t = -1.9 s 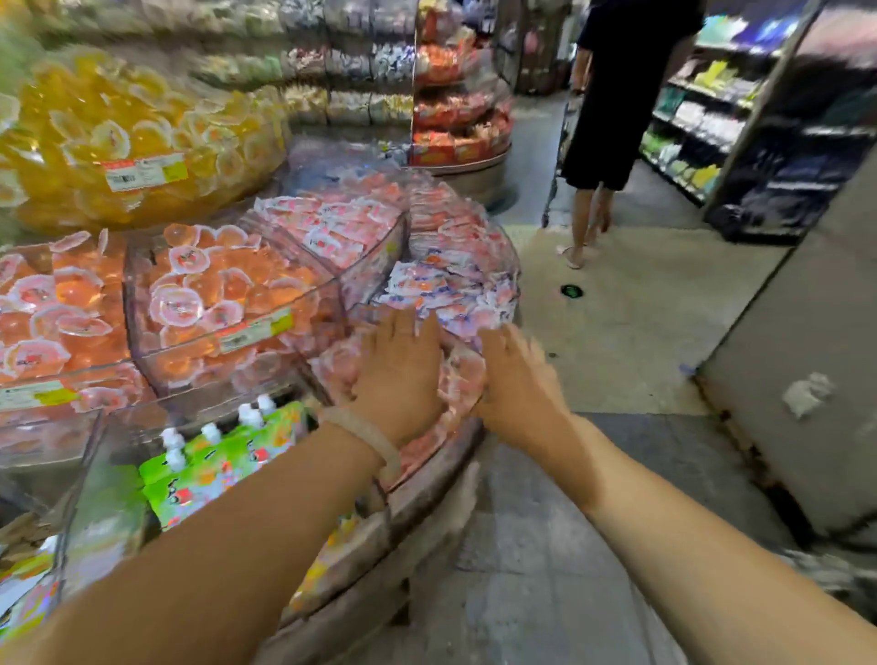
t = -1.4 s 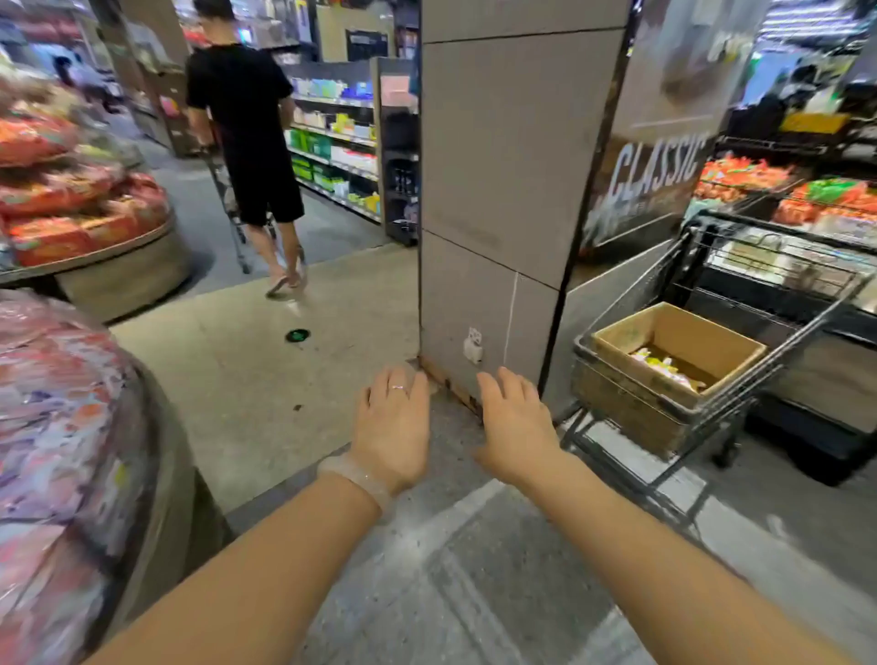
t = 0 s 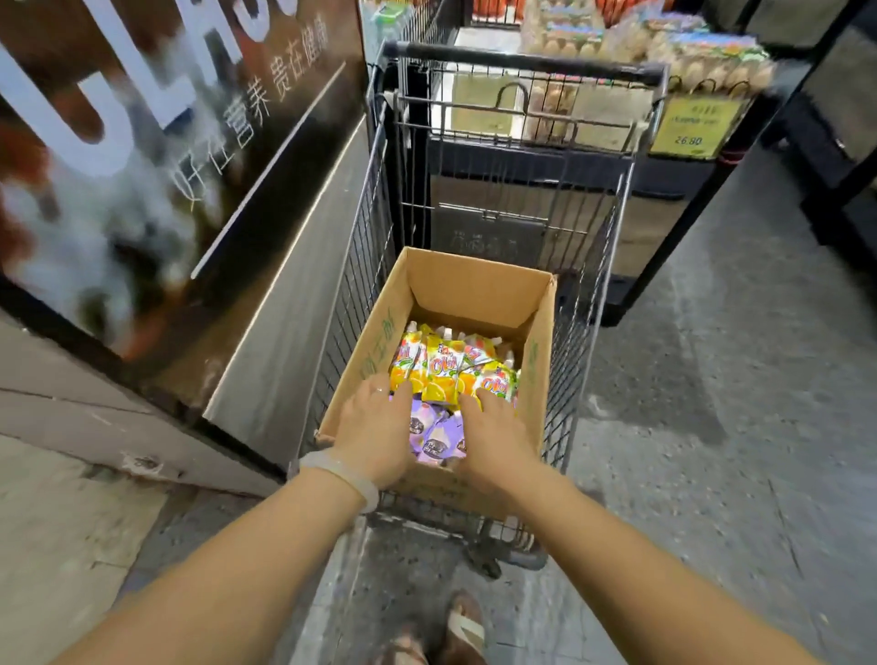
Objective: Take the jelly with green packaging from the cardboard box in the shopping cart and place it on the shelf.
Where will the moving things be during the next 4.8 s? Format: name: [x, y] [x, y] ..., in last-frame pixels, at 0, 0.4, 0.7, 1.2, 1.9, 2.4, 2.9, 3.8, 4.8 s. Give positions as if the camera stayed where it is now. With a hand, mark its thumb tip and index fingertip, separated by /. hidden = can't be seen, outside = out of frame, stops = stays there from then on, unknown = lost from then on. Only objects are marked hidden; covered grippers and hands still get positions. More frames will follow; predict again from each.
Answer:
green jelly pouch: hidden hidden [506, 389] [506, 389] [448, 385] [463, 387] [472, 382] [420, 372] [402, 384]
left hand: [422, 440]/[407, 390] [423, 415]/[419, 371] [419, 423]/[415, 387] [427, 421]/[421, 395] [408, 406]/[399, 392] [446, 403]/[428, 375] [420, 388]/[412, 374] [425, 392]/[426, 390] [407, 399]/[402, 391]
right hand: [459, 451]/[462, 395] [456, 419]/[472, 388] [459, 421]/[481, 402] [474, 419]/[497, 423] [450, 401]/[480, 388] [461, 401]/[479, 405] [470, 394]/[482, 396] [412, 394]/[428, 390] [440, 388]/[456, 388]

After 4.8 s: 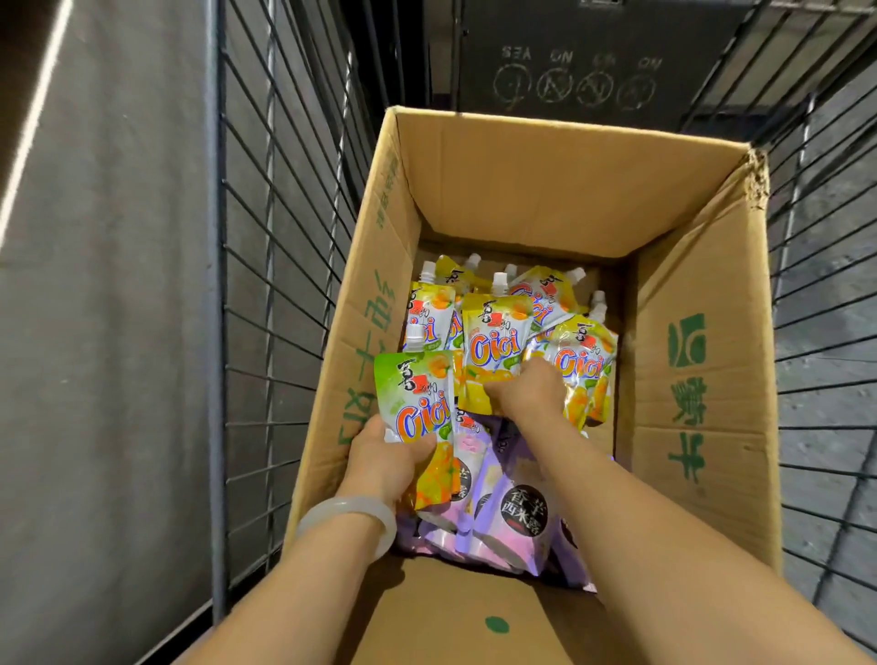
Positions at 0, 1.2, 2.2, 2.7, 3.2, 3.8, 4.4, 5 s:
green jelly pouch: [421, 422] [420, 426] [422, 417] [485, 394] hidden hidden hidden hidden
yellow jelly pouch: [493, 350] [517, 392] [518, 378] [525, 406] [532, 433] stops
left hand: [434, 440]/[422, 416] [435, 441]/[420, 422] [438, 439]/[429, 409] [516, 479]/[487, 395] unknown
right hand: [484, 382]/[513, 382] [511, 416]/[538, 392] [494, 386]/[502, 381] [470, 376]/[460, 354] unknown

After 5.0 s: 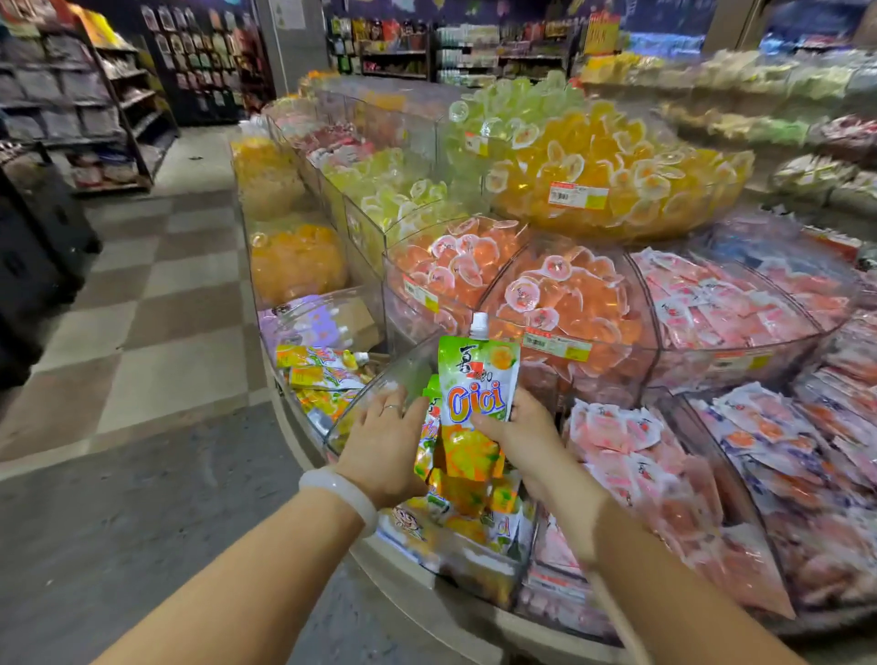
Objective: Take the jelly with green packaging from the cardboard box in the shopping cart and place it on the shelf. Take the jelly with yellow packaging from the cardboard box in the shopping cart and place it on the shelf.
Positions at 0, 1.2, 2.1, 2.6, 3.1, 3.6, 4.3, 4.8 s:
green jelly pouch: [476, 402] [448, 453] [449, 445] stops
left hand: [431, 479]/[427, 389] [410, 471]/[435, 418] outside unknown
right hand: [469, 417]/[476, 393] [439, 457]/[487, 445] outside unknown

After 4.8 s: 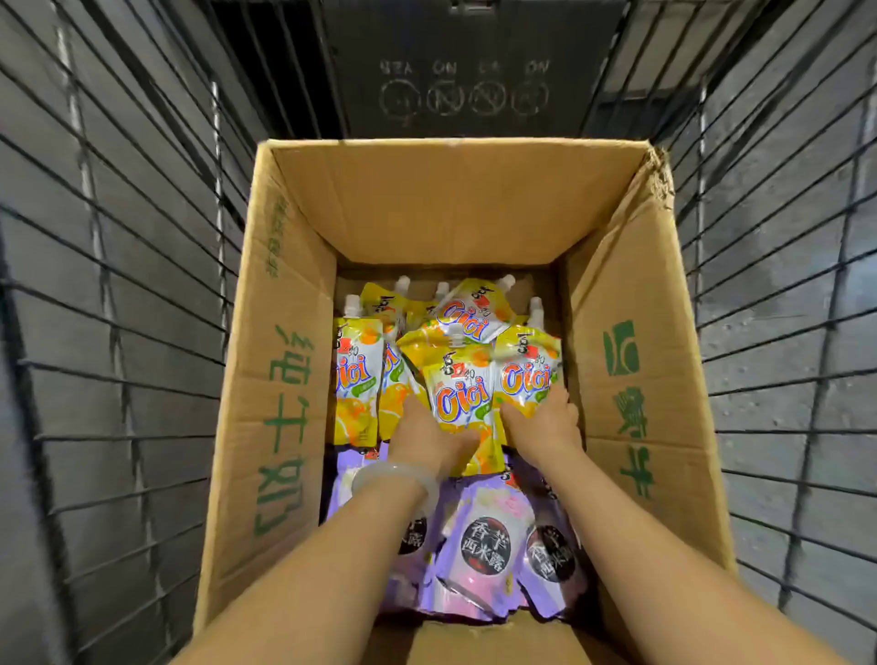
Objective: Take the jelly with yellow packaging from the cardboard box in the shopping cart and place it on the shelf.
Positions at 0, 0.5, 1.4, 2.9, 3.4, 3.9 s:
yellow jelly pouch: [462, 404] [423, 407] outside hidden hidden hidden
yellow jelly pouch: [526, 380] [493, 396] hidden hidden hidden hidden
left hand: [476, 431]/[427, 402] [441, 443]/[409, 416] outside unknown
right hand: [502, 405]/[545, 388] [468, 425]/[498, 406] unknown

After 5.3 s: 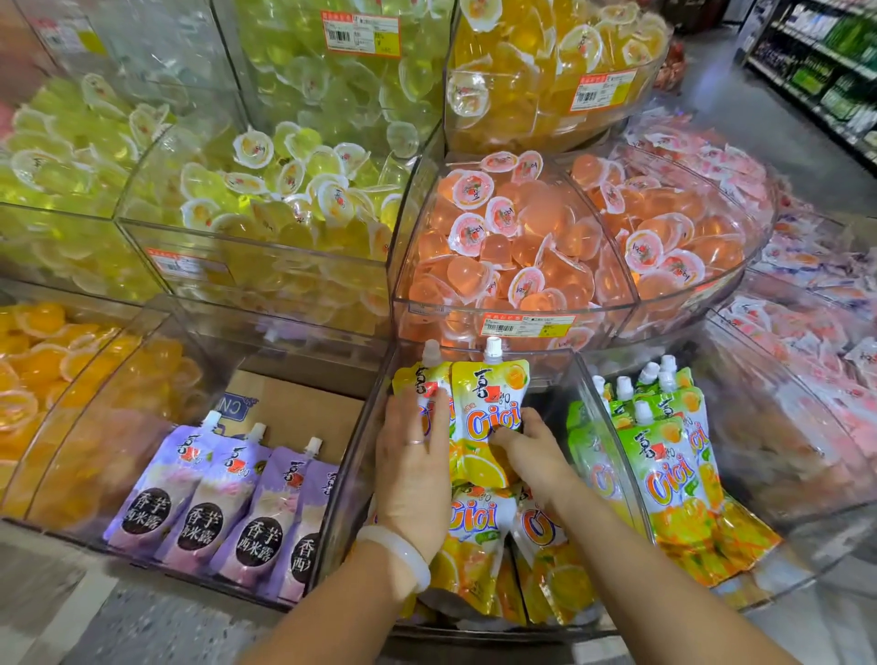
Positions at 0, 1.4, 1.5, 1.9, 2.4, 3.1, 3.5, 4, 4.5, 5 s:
yellow jelly pouch: [425, 414] [429, 423] [429, 423] [429, 423] [429, 423] [419, 413] [428, 411] [403, 398] [403, 398] hidden
yellow jelly pouch: [489, 418] [487, 419] [487, 419] [487, 419] [487, 419] [469, 426] [471, 428] [508, 475] [508, 475] hidden
left hand: [429, 464]/[433, 399] [501, 553]/[476, 504] [477, 528]/[463, 507] [458, 547]/[457, 527] [473, 511]/[453, 446] [412, 456]/[410, 452] [424, 434]/[410, 400] [480, 499]/[474, 392] outside outside
right hand: [492, 432]/[492, 416] [553, 492]/[537, 482] [534, 530]/[522, 529] [463, 605]/[464, 516] [485, 522]/[496, 483] [473, 428]/[484, 424] [469, 432]/[490, 419] [503, 441]/[525, 392] outside outside

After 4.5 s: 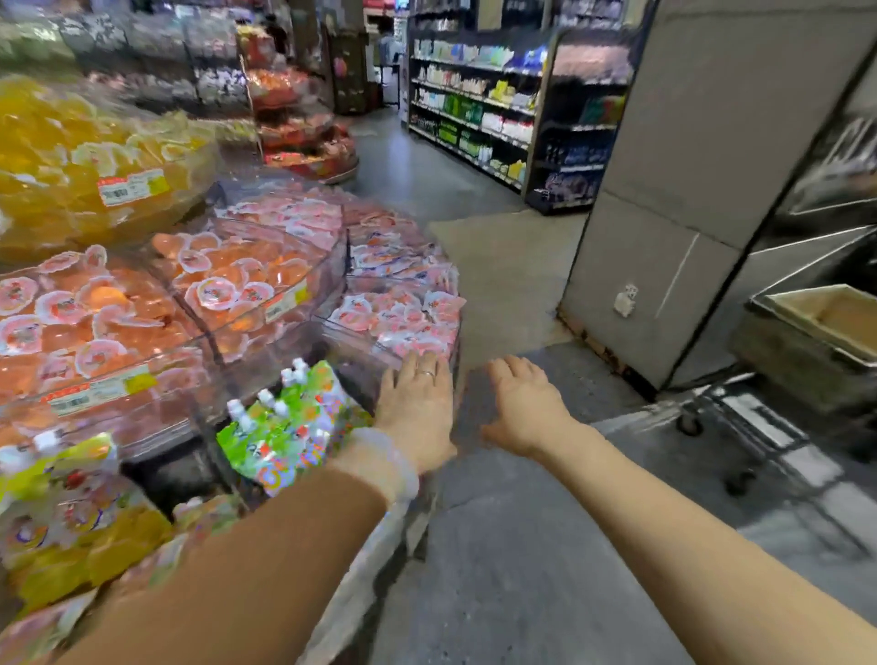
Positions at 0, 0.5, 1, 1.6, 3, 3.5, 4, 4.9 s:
yellow jelly pouch: hidden hidden hidden hidden [803, 342] [804, 348] [818, 334] [782, 241]
yellow jelly pouch: hidden hidden hidden hidden [838, 359] [836, 366] [851, 349] [820, 239]
left hand: [458, 437]/[441, 344] [741, 420]/[737, 348] [806, 323]/[815, 284] [850, 274]/[855, 253] [812, 348]/[813, 346] [803, 352]/[793, 342] [820, 337]/[816, 335] [796, 250]/[781, 242]
right hand: [479, 424]/[488, 365] [770, 439]/[795, 387] [846, 343]/[866, 319] outside [827, 353]/[827, 360] [829, 364]/[842, 374] [842, 343]/[851, 356] [820, 241]/[819, 237]

